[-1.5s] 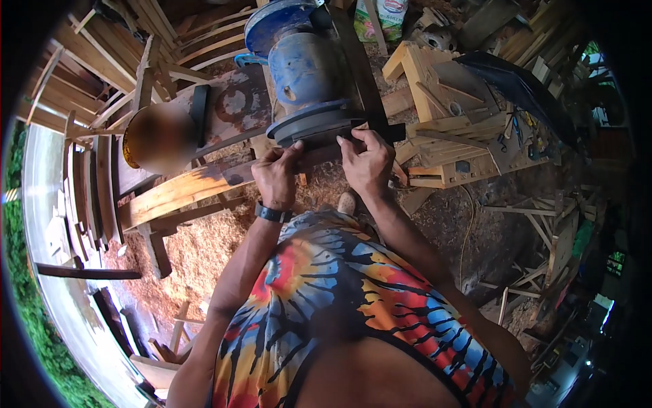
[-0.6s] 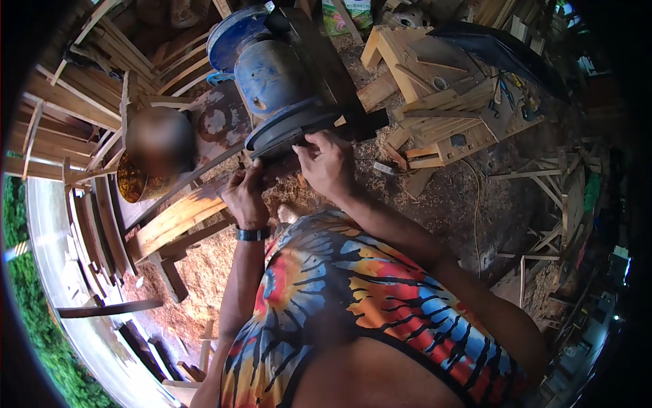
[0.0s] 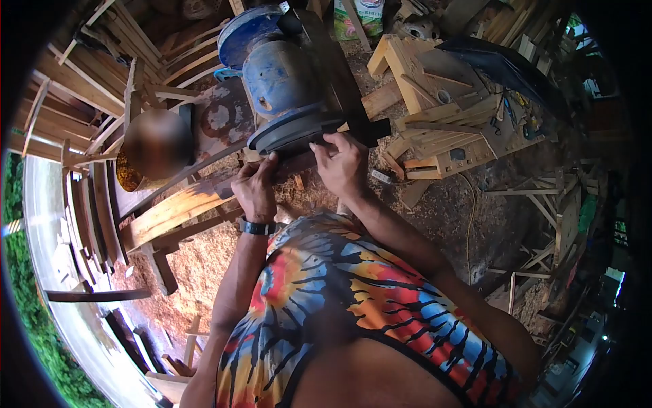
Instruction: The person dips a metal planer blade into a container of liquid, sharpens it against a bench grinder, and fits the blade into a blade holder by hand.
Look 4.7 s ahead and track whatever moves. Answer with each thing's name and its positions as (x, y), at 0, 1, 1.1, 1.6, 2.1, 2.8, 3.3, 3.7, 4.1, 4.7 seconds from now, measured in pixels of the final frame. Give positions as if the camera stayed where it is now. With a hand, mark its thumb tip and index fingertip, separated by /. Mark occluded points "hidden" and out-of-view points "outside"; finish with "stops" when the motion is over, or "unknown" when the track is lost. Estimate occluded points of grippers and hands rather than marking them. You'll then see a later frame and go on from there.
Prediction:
dark metal planer blade holder with blades: (298, 146) (320, 134) (321, 134) (312, 138) (300, 144) (284, 149) (272, 153) (247, 178) (224, 220) (169, 247)
left hand: (271, 155)/(272, 162) (296, 144)/(296, 156) (295, 144)/(294, 155) (286, 148)/(287, 157) (273, 155)/(274, 162) (258, 160)/(262, 168) (249, 165)/(253, 168) (230, 193)/(231, 194) (219, 234)/(209, 215) (163, 252)/(163, 225)
right hand: (315, 142)/(326, 136) (338, 135)/(349, 130) (338, 135)/(348, 132) (329, 137)/(341, 133) (316, 142)/(327, 139) (303, 148)/(312, 142) (293, 153)/(301, 146) (266, 182)/(271, 169) (243, 221)/(240, 214) (187, 259)/(176, 257)

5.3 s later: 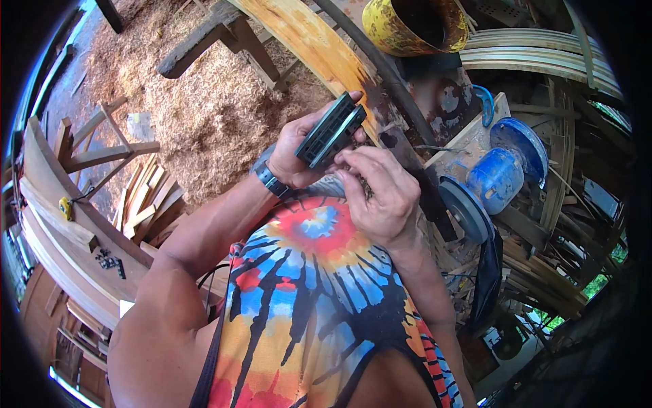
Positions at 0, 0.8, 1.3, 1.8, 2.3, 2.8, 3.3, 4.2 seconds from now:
dark metal planer blade holder with blades: (331, 131) (326, 160) (330, 166) (332, 168) (338, 169) (340, 166) (340, 166) (278, 173)
left hand: (325, 108)/(359, 94) (321, 138)/(348, 145) (327, 141)/(358, 149) (329, 142)/(359, 156) (330, 139)/(363, 152) (335, 141)/(362, 149) (332, 141)/(354, 153) (272, 151)/(294, 150)
right hand: (345, 174)/(349, 156) (372, 169)/(361, 134) (376, 176)/(365, 145) (377, 179)/(369, 153) (377, 180)/(373, 153) (362, 183)/(355, 157) (361, 183)/(355, 158) (298, 184)/(273, 171)

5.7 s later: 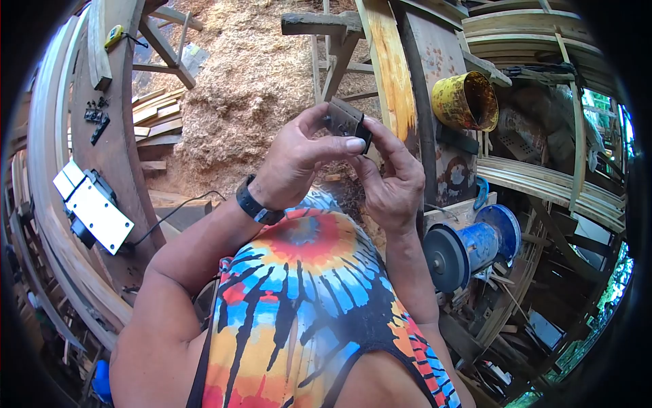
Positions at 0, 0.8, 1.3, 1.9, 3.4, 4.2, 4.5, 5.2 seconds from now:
dark metal planer blade holder with blades: (347, 124) (376, 124) (298, 36) hidden outside (227, 112) (234, 129) (252, 151)
left hand: (355, 145)/(353, 110) (388, 144)/(382, 112) (345, 92)/(279, 9) unknown
right hand: (351, 157)/(365, 122) (374, 159)/(397, 124) (299, 108)/(345, 51) unknown

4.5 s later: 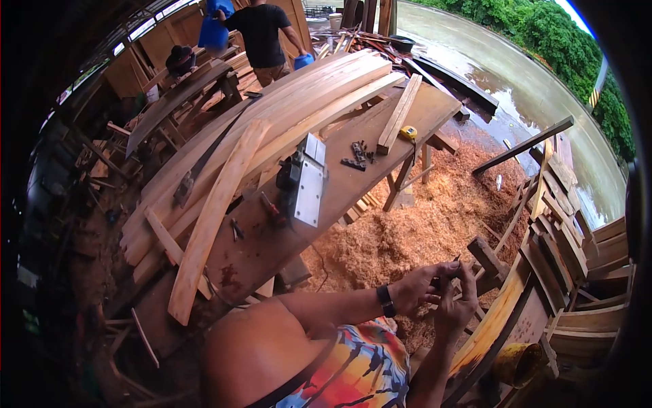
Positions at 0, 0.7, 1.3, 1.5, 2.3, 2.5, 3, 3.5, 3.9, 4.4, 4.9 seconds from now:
dark metal planer blade holder with blades: (451, 271) (458, 284) (481, 313) (486, 315) (498, 319) (501, 319) (504, 317) (501, 320) (503, 325) stops
left hand: (450, 262)/(452, 272) (442, 264)/(463, 277) (466, 288)/(490, 303) (473, 285)/(497, 304) (488, 283)/(505, 315) (494, 283)/(511, 318) (495, 284)/(511, 319) (493, 290)/(508, 320) (495, 294)/(512, 324) (491, 292)/(509, 321) (487, 291)/(508, 320)
right hand: (448, 276)/(460, 262) (449, 299)/(470, 287) (476, 328)/(501, 322) (479, 332)/(505, 327) (490, 332)/(512, 337) (493, 336)/(514, 338) (493, 339)/(518, 336) (493, 338)/(514, 331) (494, 341)/(513, 337) (494, 340)/(510, 337) (492, 340)/(508, 336)

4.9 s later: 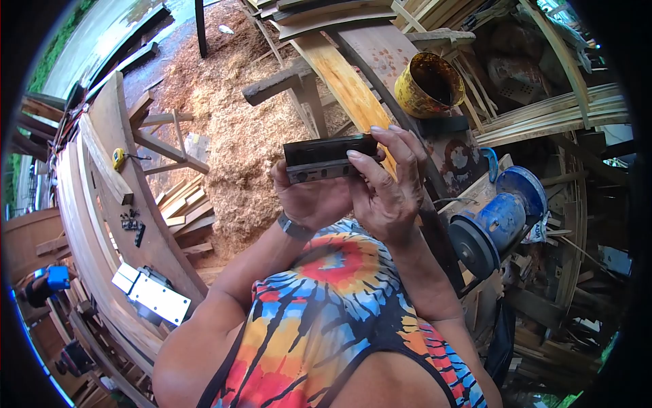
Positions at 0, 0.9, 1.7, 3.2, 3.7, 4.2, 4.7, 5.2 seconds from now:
dark metal planer blade holder with blades: (329, 158) (331, 155) (354, 135) hidden (443, 74) (452, 66) (444, 64) (428, 139)
left hand: (263, 167)/(328, 137) (270, 164)/(325, 136) (284, 138)/(348, 118) (490, 165)/(490, 158) (458, 65)/(454, 73) (458, 58)/(452, 67) (448, 54)/(449, 60) (429, 147)/(428, 123)
right hand: (350, 171)/(353, 154) (351, 168)/(351, 144) (375, 161)/(379, 140) (423, 272)/(432, 268) (424, 257)/(436, 249) (418, 255)/(431, 247) (414, 244)/(426, 234) (414, 181)/(434, 173)

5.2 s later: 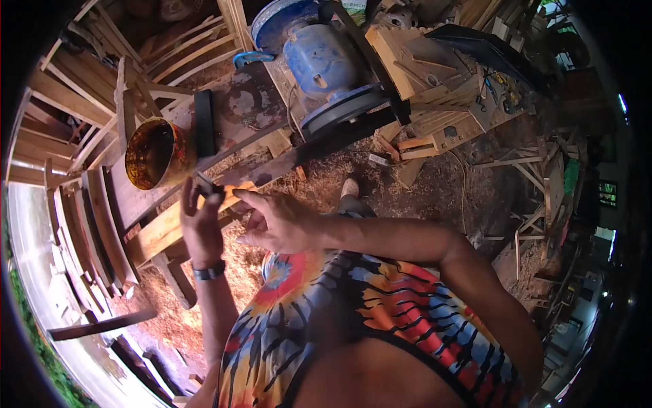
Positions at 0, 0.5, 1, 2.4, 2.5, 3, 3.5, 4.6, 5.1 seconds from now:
dark metal planer blade holder with blades: (207, 187) (156, 280) (331, 184) (375, 131) (372, 130) (364, 130) (359, 119) (362, 114) (351, 119)
left hand: (211, 197)/(191, 177) (156, 292)/(157, 276) (353, 191)/(306, 180) (367, 150)/(354, 146) (367, 151)/(352, 148) (357, 141)/(342, 142) (356, 132)/(340, 134) (358, 127)/(343, 129) (345, 133)/(330, 137)
right hand: (243, 241)/(238, 197) (341, 227)/(324, 203) (378, 210)/(362, 191) (390, 136)/(397, 125) (387, 135)/(395, 125) (379, 131)/(390, 123) (374, 123)/(382, 118) (377, 117)/(384, 113) (367, 120)/(377, 116)

